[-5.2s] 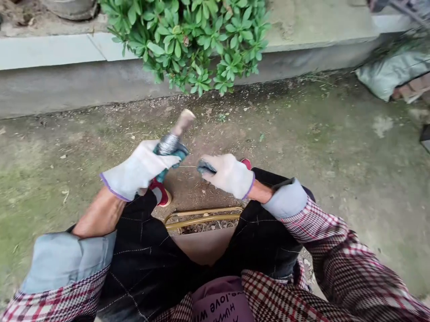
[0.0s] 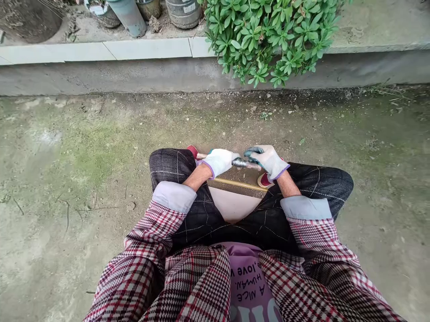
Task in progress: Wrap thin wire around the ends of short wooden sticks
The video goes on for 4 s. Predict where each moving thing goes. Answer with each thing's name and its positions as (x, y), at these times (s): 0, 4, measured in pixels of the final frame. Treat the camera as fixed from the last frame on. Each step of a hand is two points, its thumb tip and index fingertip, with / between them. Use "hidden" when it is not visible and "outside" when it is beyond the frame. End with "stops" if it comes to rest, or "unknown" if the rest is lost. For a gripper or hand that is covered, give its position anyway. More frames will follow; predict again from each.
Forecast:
short wooden stick with wire coil: (236, 162) (146, 123)
left hand: (232, 164)/(232, 164) (174, 118)/(167, 117)
right hand: (248, 154)/(247, 156) (316, 130)/(321, 128)

